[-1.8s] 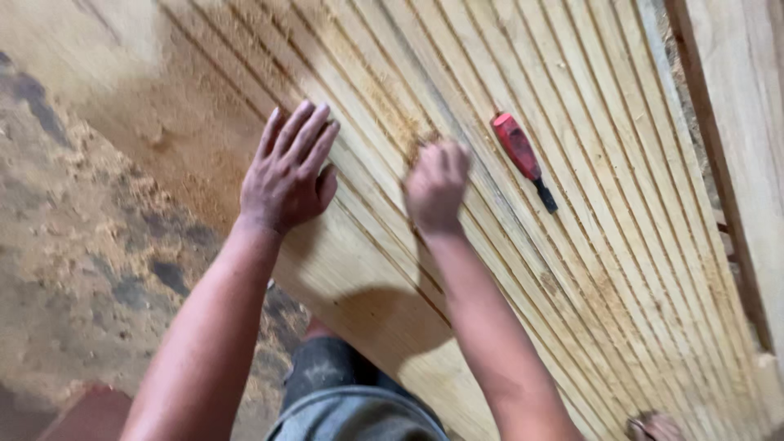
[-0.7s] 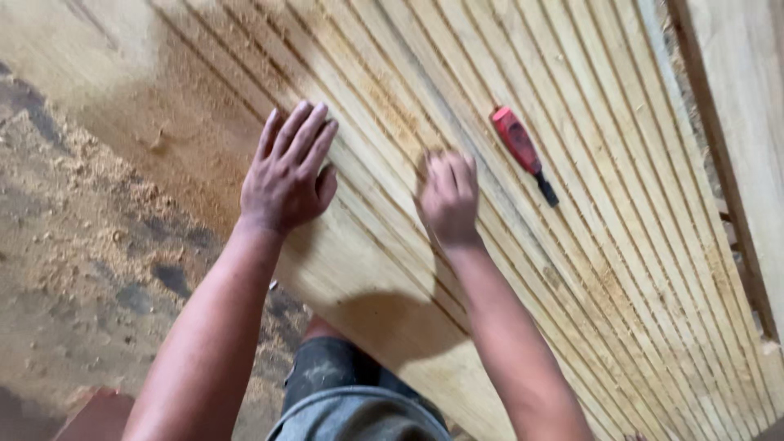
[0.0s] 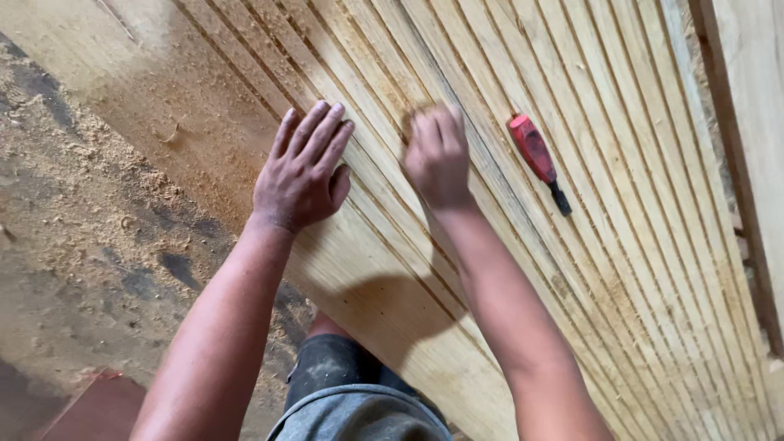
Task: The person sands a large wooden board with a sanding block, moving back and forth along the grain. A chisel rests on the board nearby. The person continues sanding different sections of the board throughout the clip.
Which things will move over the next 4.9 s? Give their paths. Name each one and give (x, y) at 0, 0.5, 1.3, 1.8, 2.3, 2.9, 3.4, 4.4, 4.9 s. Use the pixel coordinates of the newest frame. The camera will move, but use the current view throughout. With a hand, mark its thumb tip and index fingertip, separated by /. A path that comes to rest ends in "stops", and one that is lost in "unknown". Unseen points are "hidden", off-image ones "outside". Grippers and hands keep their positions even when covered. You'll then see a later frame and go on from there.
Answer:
small brown sanding block: (416, 115) (423, 120) (389, 63) (349, 13) (394, 75) (441, 139) (478, 183) (508, 229) (489, 205)
right hand: (422, 129)/(421, 127) (427, 130)/(429, 131) (397, 93)/(396, 89) (356, 35)/(357, 29) unknown

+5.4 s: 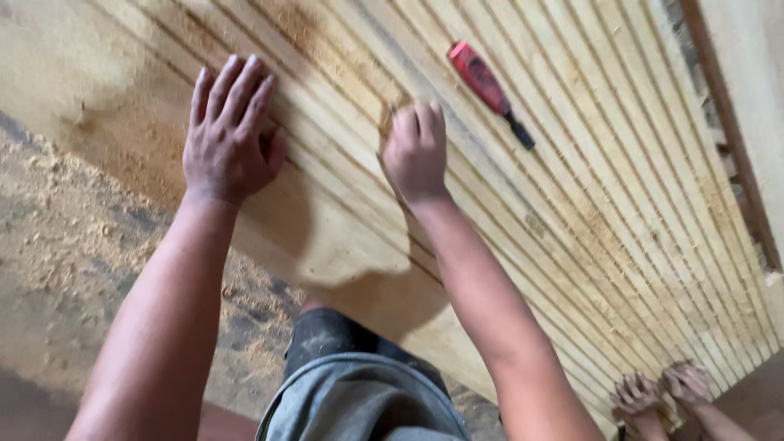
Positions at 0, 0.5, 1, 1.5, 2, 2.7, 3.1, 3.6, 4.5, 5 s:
small brown sanding block: (397, 113) (395, 102) (389, 113) (403, 129) (382, 106) (450, 142) (459, 168) (488, 189) (478, 190) (469, 177)
left hand: (277, 130)/(269, 78) (270, 127)/(264, 75) (266, 129)/(259, 77) (288, 146)/(300, 104) (281, 146)/(285, 97) (263, 107)/(261, 51) (261, 101)/(258, 46) (262, 99)/(253, 45) (261, 103)/(257, 49) (266, 103)/(259, 52)
right hand: (409, 132)/(408, 133) (409, 137)/(405, 130) (396, 128)/(395, 129) (400, 153)/(402, 145) (390, 122)/(389, 120) (436, 150)/(437, 157) (449, 171)/(453, 176) (481, 187)/(479, 194) (470, 188)/(468, 190) (459, 177)/(456, 179)

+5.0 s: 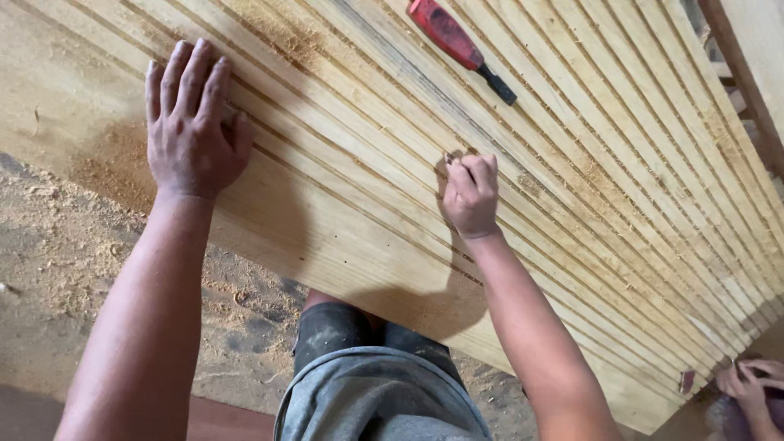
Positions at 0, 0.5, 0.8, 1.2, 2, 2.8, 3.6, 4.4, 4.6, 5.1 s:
small brown sanding block: (456, 157) (428, 142) (433, 142) (419, 134) (377, 91) (389, 100) (492, 172) (439, 136) (438, 143) (460, 140)
left hand: (236, 117)/(220, 68) (238, 118)/(221, 65) (236, 116)/(221, 63) (236, 117)/(221, 63) (236, 114)/(221, 61) (234, 114)/(217, 62) (226, 104)/(211, 53) (331, 138)/(306, 103) (379, 152)/(342, 113) (376, 132)/(339, 88)
right hand: (446, 158)/(443, 161) (427, 145)/(421, 144) (426, 145)/(421, 147) (416, 136)/(409, 134) (395, 115)/(391, 118) (391, 106)/(393, 113) (486, 178)/(487, 182) (433, 144)/(440, 146) (437, 153)/(443, 160) (463, 160)/(470, 166)

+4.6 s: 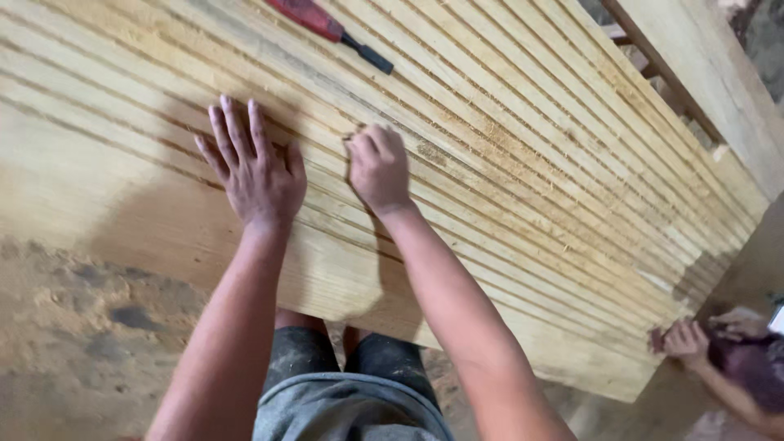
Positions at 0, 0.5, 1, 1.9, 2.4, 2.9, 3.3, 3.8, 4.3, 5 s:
small brown sanding block: (355, 135) (378, 132) (355, 127) (400, 165) (406, 179) (405, 181) (389, 171) (402, 171) (383, 167) (473, 219)
left hand: (294, 142)/(251, 101) (289, 121)/(246, 74) (282, 124)/(241, 73) (279, 129)/(238, 82) (284, 137)/(243, 89) (281, 138)/(240, 91) (280, 138)/(239, 90) (281, 133)/(239, 85) (281, 133)/(239, 84) (285, 128)/(244, 79)
right hand: (355, 144)/(361, 151) (382, 152)/(389, 158) (364, 140)/(369, 150) (391, 166)/(395, 170) (394, 176)/(400, 183) (387, 175)/(394, 182) (380, 171)/(382, 172) (393, 174)/(399, 177) (378, 168)/(379, 173) (461, 215)/(462, 216)

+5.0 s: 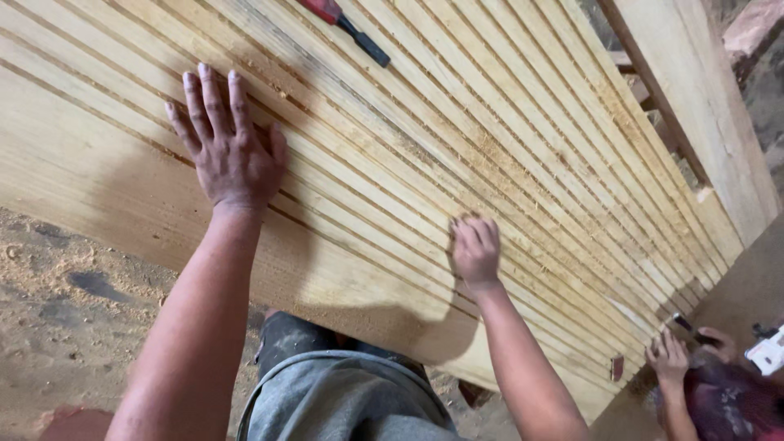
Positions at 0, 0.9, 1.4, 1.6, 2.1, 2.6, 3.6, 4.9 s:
small brown sanding block: (462, 220) (361, 136) (422, 164) (361, 112) (419, 158) (422, 161) (364, 130) (370, 136)
red-handled chisel: (330, 13) (330, 13) (330, 13) (330, 13) (330, 13) (381, 59) outside outside
left hand: (273, 124)/(230, 70) (271, 123)/(227, 71) (276, 128)/(233, 76) (282, 129)/(238, 77) (299, 136)/(259, 88) (359, 45)/(384, 23) (181, 63)/(102, 32) (184, 63)/(107, 37)
right hand: (450, 216)/(451, 217) (364, 151)/(371, 160) (417, 168)/(421, 173) (363, 119)/(365, 129) (413, 161)/(418, 168) (414, 158)/(418, 161) (362, 138)/(366, 142) (366, 142)/(368, 133)

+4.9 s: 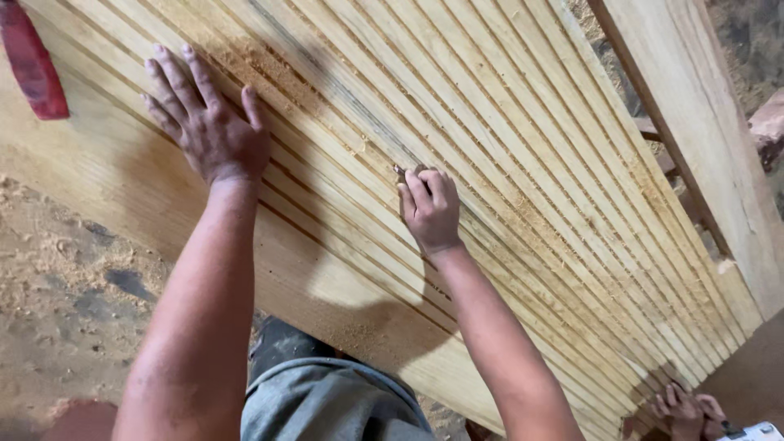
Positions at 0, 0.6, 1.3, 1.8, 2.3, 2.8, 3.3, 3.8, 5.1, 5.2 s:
small brown sanding block: (408, 173) (427, 184) (404, 167) (417, 177) (425, 179) (430, 188) (444, 194) (446, 192) (345, 92) (373, 138)
left hand: (247, 80)/(182, 46) (250, 82)/(185, 48) (257, 83)/(193, 47) (260, 83)/(196, 46) (262, 85)/(200, 50) (264, 86)/(201, 49) (268, 89)/(205, 49) (267, 86)/(203, 48) (270, 97)/(208, 54) (272, 99)/(211, 55)
right hand: (402, 178)/(407, 170) (418, 191)/(420, 193) (402, 176)/(402, 179) (414, 184)/(413, 186) (414, 182)/(413, 186) (420, 191)/(417, 192) (429, 189)/(431, 192) (435, 194)/(437, 197) (348, 115)/(352, 120) (368, 139)/(370, 143)

